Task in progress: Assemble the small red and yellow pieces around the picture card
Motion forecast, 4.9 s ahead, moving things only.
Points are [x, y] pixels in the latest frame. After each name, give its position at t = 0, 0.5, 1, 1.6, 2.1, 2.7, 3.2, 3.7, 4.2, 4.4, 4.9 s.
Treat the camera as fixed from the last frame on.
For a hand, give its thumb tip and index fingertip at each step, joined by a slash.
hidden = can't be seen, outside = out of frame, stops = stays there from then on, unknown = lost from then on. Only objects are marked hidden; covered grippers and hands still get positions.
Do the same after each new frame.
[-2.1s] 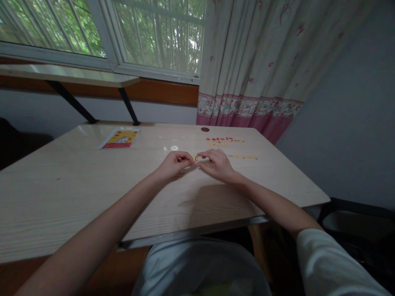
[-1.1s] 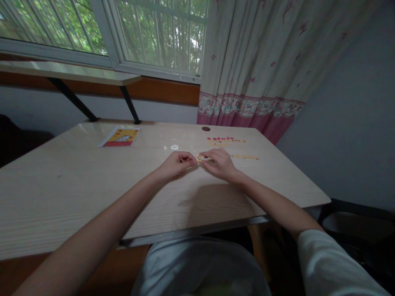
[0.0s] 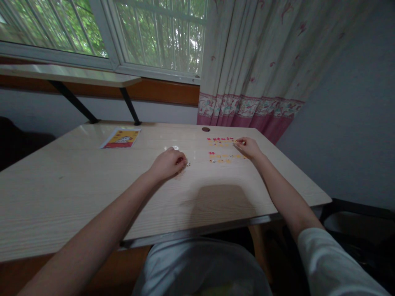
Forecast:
red and yellow puzzle piece: hidden hidden hidden hidden hidden [195, 163] [197, 161] [198, 159] [206, 151] [207, 151] [231, 146]
left hand: [185, 162]/[184, 164] [184, 161]/[183, 163] [184, 160]/[183, 163] [188, 163]/[188, 161] [190, 164]/[190, 164] [197, 163]/[198, 156] [198, 161]/[195, 162] [198, 158]/[195, 160] [184, 159]/[185, 160] stops
right hand: [236, 144]/[236, 142] [236, 147]/[234, 147] [234, 147]/[230, 147] [217, 152]/[214, 153] [203, 165]/[201, 166] [198, 165]/[197, 163] [198, 163]/[198, 164] [199, 164]/[197, 157] [206, 156]/[205, 149] [207, 155]/[205, 148] [231, 147]/[231, 145]

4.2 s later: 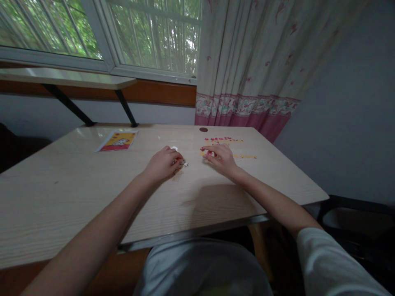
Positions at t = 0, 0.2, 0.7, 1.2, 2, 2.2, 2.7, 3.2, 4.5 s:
red and yellow puzzle piece: [203, 151] [204, 151] [229, 145] [233, 147] [232, 144] stops
left hand: [182, 160]/[182, 161] [182, 160]/[181, 161] [183, 162]/[183, 162] [186, 167]/[188, 167] [188, 168]/[190, 165] [188, 168]/[190, 165] [188, 167]/[190, 165] [186, 172]/[183, 168] [183, 169]/[184, 167]
right hand: [203, 156]/[202, 149] [204, 155]/[202, 149] [229, 147]/[229, 145] [234, 148]/[233, 148] [234, 145]/[232, 145] [234, 144]/[232, 145] [233, 144]/[231, 145] [205, 158]/[201, 159] [189, 170]/[188, 168]

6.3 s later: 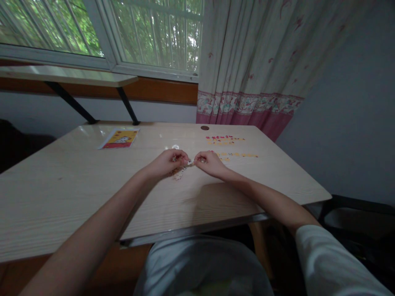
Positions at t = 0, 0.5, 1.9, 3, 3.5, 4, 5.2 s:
white patterned puzzle piece: [191, 164] [191, 160] [216, 143] [234, 160] stops
white patterned puzzle piece: hidden hidden hidden [186, 169] [194, 162] [196, 162] [212, 146]
right hand: [195, 162]/[194, 162] [194, 161]/[192, 162] [220, 144]/[219, 145] [233, 154]/[233, 156] [200, 162]/[198, 160] [199, 162]/[199, 162] [216, 146]/[217, 147]

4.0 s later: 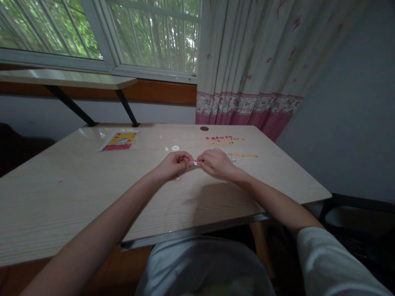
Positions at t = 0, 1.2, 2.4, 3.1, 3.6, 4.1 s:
white patterned puzzle piece: [196, 163] [212, 146] [242, 159] stops
white puzzle piece with black lines: hidden hidden [184, 167] [195, 167] [199, 168] [215, 150]
left hand: [195, 164]/[193, 163] [186, 168]/[188, 169] [186, 168]/[183, 167] [196, 165]/[192, 165] [202, 168]/[198, 166] [169, 154]/[170, 155]
right hand: [199, 162]/[199, 163] [216, 146]/[216, 147] [244, 161]/[246, 162] [217, 161]/[215, 163] [203, 167]/[203, 167] [219, 151]/[218, 151]

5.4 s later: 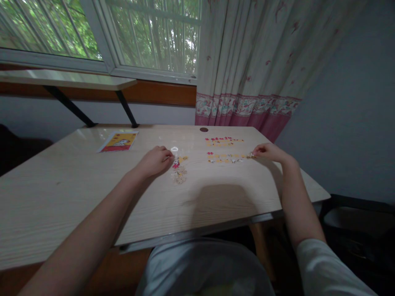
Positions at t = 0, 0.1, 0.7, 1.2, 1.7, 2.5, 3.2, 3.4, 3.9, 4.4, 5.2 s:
white puzzle piece with black lines: [252, 155] [251, 157] [249, 159] stops
red puzzle piece: hidden hidden hidden hidden [187, 170] [188, 174] [190, 165] [191, 165] [205, 150] [207, 147] [218, 153]
left hand: [173, 158]/[173, 159] [172, 158]/[171, 160] [182, 169]/[182, 168] [186, 168]/[186, 168] [184, 167]/[184, 167] [186, 173]/[187, 171] [187, 164]/[186, 167] [189, 164]/[187, 168] [182, 162]/[183, 164] [184, 168]/[183, 167] [183, 169]/[183, 168]
right hand: [252, 155]/[253, 156] [252, 158]/[254, 160] [235, 158]/[235, 160] [199, 166]/[197, 167] [191, 171]/[189, 168] [193, 175]/[192, 173] [195, 165]/[195, 165] [194, 165]/[195, 164] [210, 150]/[207, 151] [212, 147]/[210, 148] [222, 152]/[221, 154]

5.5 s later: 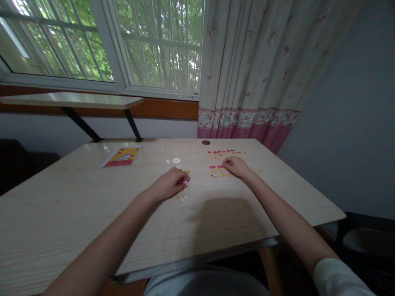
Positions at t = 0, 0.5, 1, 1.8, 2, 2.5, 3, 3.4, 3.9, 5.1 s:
red, black and white puzzle piece: [186, 183] [195, 178] [195, 175] [201, 170] [204, 168] [228, 164] stops
pinkish red puzzle piece: hidden hidden hidden hidden hidden hidden [177, 180] [179, 179] [182, 173] [197, 176]
left hand: [186, 184]/[188, 184] [193, 179]/[193, 179] [196, 176]/[191, 176] [180, 181]/[177, 183] [179, 181]/[176, 181] [178, 181]/[177, 181] [179, 181]/[177, 183] [181, 180]/[176, 181] [186, 173]/[183, 176] [199, 175]/[195, 175]
right hand: [224, 164]/[223, 166] [201, 178]/[199, 179] [199, 177]/[199, 177] [206, 172]/[205, 173] [209, 169]/[209, 169] [231, 164]/[231, 166] [229, 165]/[229, 166] [229, 164]/[227, 165] [228, 166]/[224, 167] [198, 178]/[201, 177]

